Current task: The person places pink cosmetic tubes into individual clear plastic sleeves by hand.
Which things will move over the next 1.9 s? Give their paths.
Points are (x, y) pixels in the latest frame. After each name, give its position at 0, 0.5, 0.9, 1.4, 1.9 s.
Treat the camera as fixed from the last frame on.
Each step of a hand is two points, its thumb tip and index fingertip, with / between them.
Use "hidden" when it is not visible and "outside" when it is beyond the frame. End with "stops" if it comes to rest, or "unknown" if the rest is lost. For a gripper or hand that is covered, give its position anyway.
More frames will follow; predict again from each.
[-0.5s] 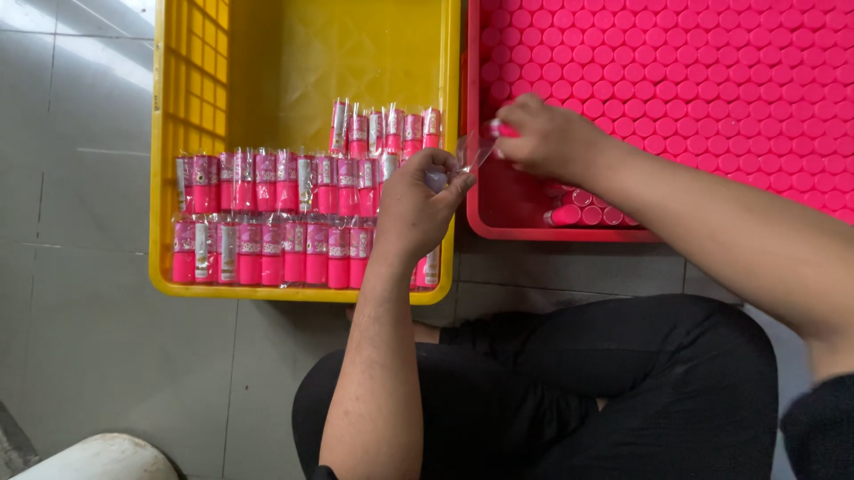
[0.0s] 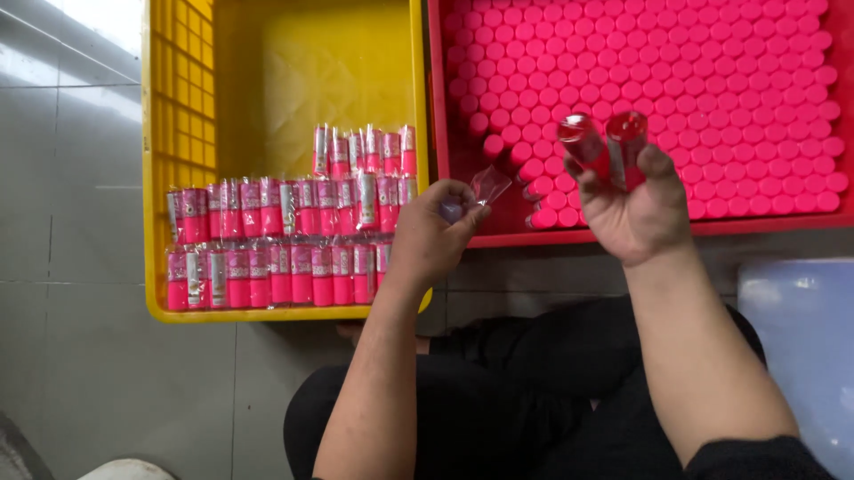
pink cosmetic tube: (584, 147) (565, 159) (551, 176) (544, 189) (554, 199)
pink cosmetic tube: (627, 147) (621, 161) (602, 189) (585, 213) (597, 217)
clear plastic sleeve: (483, 191) (487, 199) (490, 204) (498, 205) (501, 215)
left hand: (484, 213)/(475, 205) (483, 220)/(476, 209) (486, 224)/(482, 208) (498, 216)/(490, 196) (489, 226)/(493, 199)
right hand: (638, 150)/(611, 121) (646, 157)/(613, 154) (618, 192)/(585, 174) (589, 233)/(566, 210) (604, 238)/(581, 217)

